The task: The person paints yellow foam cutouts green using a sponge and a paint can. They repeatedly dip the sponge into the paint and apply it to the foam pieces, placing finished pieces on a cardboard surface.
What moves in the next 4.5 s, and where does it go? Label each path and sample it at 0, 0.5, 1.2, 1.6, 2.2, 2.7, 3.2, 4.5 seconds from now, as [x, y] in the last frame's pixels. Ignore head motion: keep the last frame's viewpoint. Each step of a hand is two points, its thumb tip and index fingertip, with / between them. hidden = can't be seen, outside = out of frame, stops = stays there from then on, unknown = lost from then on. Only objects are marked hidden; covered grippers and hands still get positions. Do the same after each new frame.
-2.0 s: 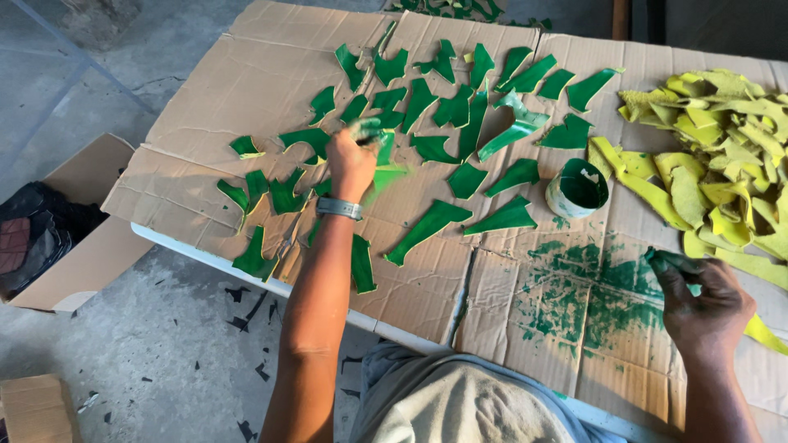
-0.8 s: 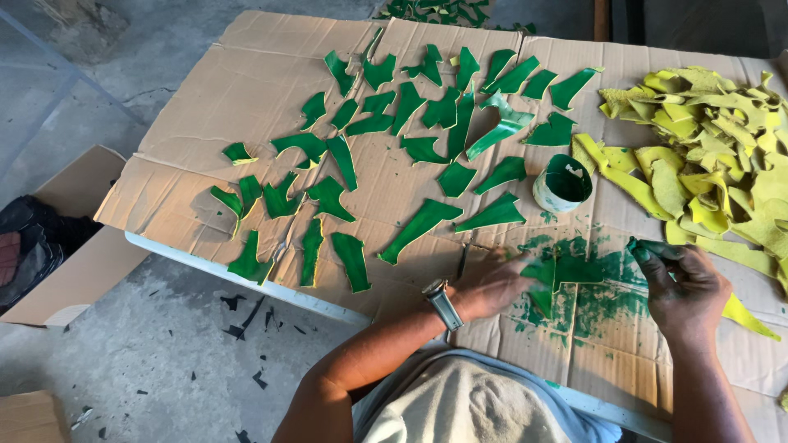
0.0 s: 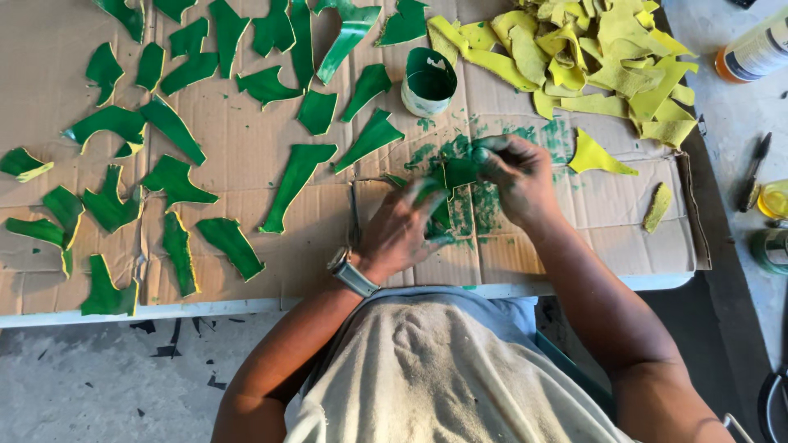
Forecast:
small green-stained sponge: [480, 155] [469, 145] [427, 182] [387, 176] [401, 189] [397, 215] [440, 161] [458, 85]
green triangular foam cutout with spike: [437, 209] [409, 197] [404, 204] [399, 212] [399, 202] [392, 198] [403, 204] [211, 118]
left hand: [442, 239]/[438, 192] [389, 245]/[396, 224] [374, 232]/[382, 189] [373, 229]/[372, 183] [361, 225]/[379, 184] [360, 217]/[373, 181] [362, 232]/[368, 186] [212, 151]/[192, 145]
right hand: [481, 155]/[482, 152] [469, 151]/[466, 146] [422, 201]/[420, 196] [403, 192]/[397, 185] [406, 204]/[398, 194] [402, 213]/[397, 207] [443, 169]/[439, 166] [467, 93]/[473, 84]

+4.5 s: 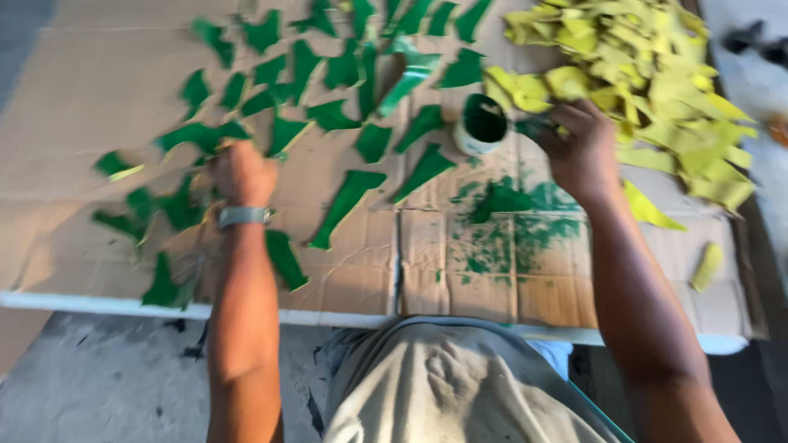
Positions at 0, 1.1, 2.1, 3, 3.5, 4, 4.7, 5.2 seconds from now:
small green-stained sponge: [524, 127] [512, 208] [537, 196] [539, 199] [518, 195] [591, 171] [570, 178] [563, 178]
short green boot-shaped foam cutout: [502, 199] [503, 200] [510, 207] [512, 210] [496, 205] [504, 213] [315, 150] [322, 153]
left hand: [283, 155]/[268, 147] [466, 220]/[474, 209] [455, 220]/[465, 212] [458, 218]/[470, 207] [461, 216]/[472, 205] [471, 222]/[471, 218] [298, 163]/[289, 147] [302, 150]/[296, 127]
right hand: [532, 135]/[539, 128] [515, 215]/[514, 206] [531, 211]/[534, 204] [529, 211]/[525, 206] [523, 209]/[523, 205] [595, 177]/[606, 176] [579, 184]/[580, 183] [572, 183]/[571, 180]

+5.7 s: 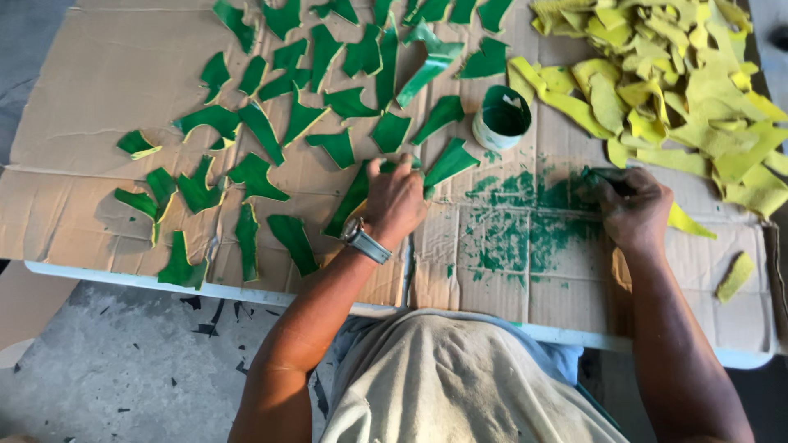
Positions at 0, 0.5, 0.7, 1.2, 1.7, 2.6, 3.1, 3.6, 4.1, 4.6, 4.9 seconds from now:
small green-stained sponge: [590, 177] [607, 152] [606, 144] [670, 158] [705, 156] [682, 159] [652, 161] [612, 164] [553, 255] [577, 248] [542, 261]
can of green paint: [501, 118] [501, 118] [501, 118] [594, 153] [635, 171] stops
green tapered wedge foam cutout: [448, 164] [509, 218] [518, 214] [518, 214] [518, 214] [518, 214] [518, 214] [518, 214] [571, 238] [560, 241] [573, 234]
green club-shaped foam cutout: [441, 117] [441, 117] [441, 117] [441, 117] [441, 117] [469, 118] [484, 115] [524, 211] [525, 207] [519, 207] [526, 204]
left hand: [428, 199]/[419, 187] [483, 238]/[474, 204] [533, 177]/[513, 93] [598, 191]/[590, 110] [472, 143]/[457, 117] [460, 146]/[448, 124] [460, 145]/[458, 117] [544, 274]/[535, 250] [508, 266]/[527, 223] [506, 268]/[522, 236] [504, 250]/[524, 247]
right hand: [598, 185]/[599, 183] [608, 160]/[613, 155] [605, 151]/[615, 147] [674, 164]/[682, 166] [709, 172]/[715, 168] [685, 174]/[695, 167] [655, 167]/[662, 162] [616, 166]/[616, 168] [560, 266]/[560, 258] [594, 248]/[594, 244] [558, 273]/[562, 266]

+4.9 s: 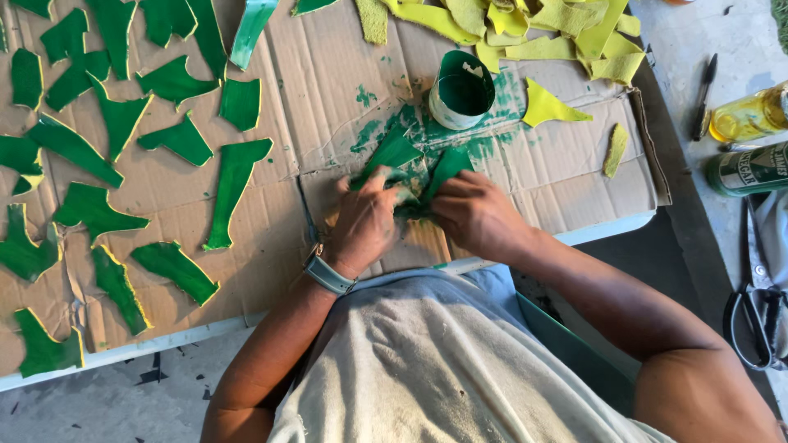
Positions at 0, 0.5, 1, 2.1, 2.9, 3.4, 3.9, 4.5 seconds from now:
small green-stained sponge: [425, 208] [468, 144] [429, 206] [525, 143] [442, 83] [417, 180] [410, 230] [404, 224]
green tapered wedge foam cutout: [447, 169] [446, 178] [447, 171] [387, 184] [409, 178] [404, 179] [407, 169] [412, 216]
green club-shaped foam cutout: [390, 153] [391, 156] [393, 155] [369, 101] [324, 66] stops
left hand: [389, 207]/[407, 197] [393, 223]/[401, 212] [394, 214]/[404, 189] [351, 161]/[330, 137] [400, 234]/[386, 209] [379, 229]/[383, 216] [382, 228]/[378, 196] [393, 244]/[384, 228]
right hand: [443, 214]/[444, 206] [463, 165]/[461, 163] [450, 214]/[450, 207] [531, 151]/[531, 139] [449, 77]/[449, 88] [421, 197]/[413, 186] [425, 235]/[419, 231] [415, 231]/[412, 220]

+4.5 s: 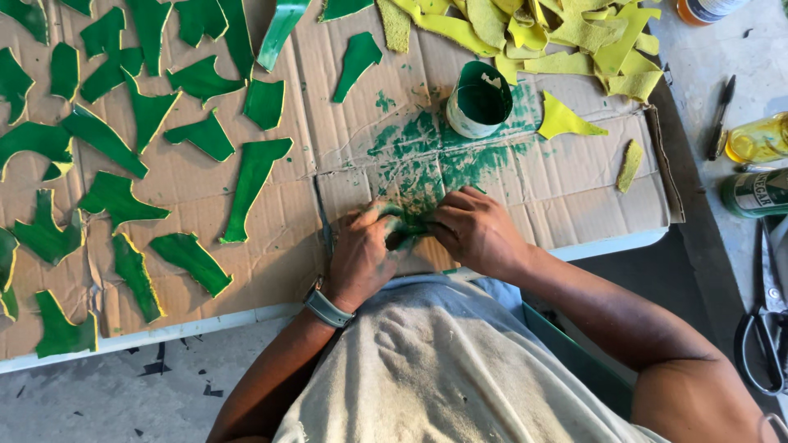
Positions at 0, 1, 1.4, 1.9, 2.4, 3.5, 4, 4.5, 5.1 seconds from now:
small green-stained sponge: [422, 223] [479, 164] [421, 210] [432, 203] [527, 135] [549, 126] [495, 116] [470, 81] [513, 91]
green tapered wedge foam cutout: [431, 215] [444, 186] [456, 173] [450, 178] [450, 189] [284, 59] stops
long green flared foam cutout: [252, 185] [252, 185] [252, 185] [252, 185] [252, 185] [252, 185] [252, 185] [245, 179] [317, 154]
left hand: [410, 243]/[402, 226] [413, 241]/[402, 225] [398, 229]/[399, 192] [409, 237]/[405, 223] [404, 235]/[403, 220] [257, 111]/[243, 89] [201, 243]/[176, 234] [237, 216]/[214, 202] [299, 199]/[272, 187]
right hand: [433, 230]/[430, 219] [485, 169]/[485, 161] [432, 219]/[438, 217] [444, 215]/[440, 210] [536, 145]/[532, 133] [556, 136]/[557, 130] [509, 128]/[509, 122] [485, 81]/[486, 70] [526, 88]/[518, 85]

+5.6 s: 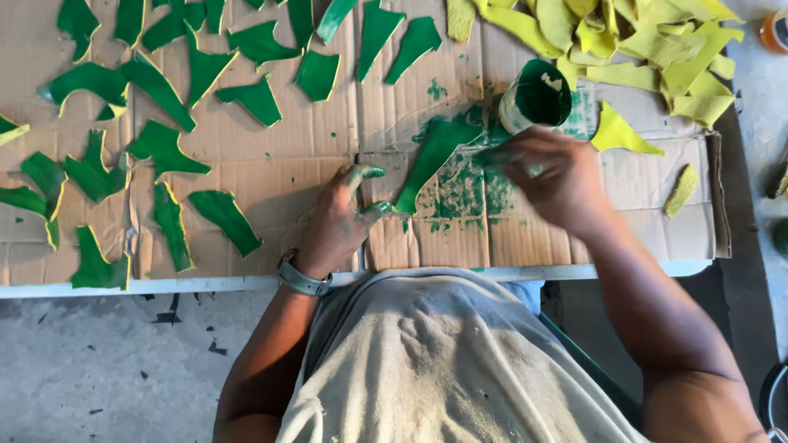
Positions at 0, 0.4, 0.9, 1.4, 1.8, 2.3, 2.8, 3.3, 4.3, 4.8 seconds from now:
small green-stained sponge: [488, 158] [425, 167] [405, 211] [418, 174] [404, 207] [427, 144] [464, 103] [464, 128] [530, 109] [506, 113]
long green flared foam cutout: [431, 158] [421, 173] [426, 160] [423, 160] [422, 157] [416, 163] [424, 155] [406, 164] [420, 165] [413, 169]
left hand: [384, 208]/[376, 175] [366, 215]/[374, 169] [369, 210]/[383, 189] [374, 212]/[381, 190] [367, 208]/[377, 183] [377, 214]/[371, 184] [381, 197]/[373, 172] [400, 212]/[372, 193] [383, 195]/[378, 176] [358, 193]/[361, 176]
right hand: [501, 169]/[496, 159] [433, 181]/[429, 177] [424, 212]/[418, 206] [430, 188]/[430, 178] [420, 212]/[414, 207] [434, 161]/[429, 156] [475, 114]/[471, 103] [475, 137]/[475, 125] [539, 115]/[541, 105] [514, 122]/[515, 108]

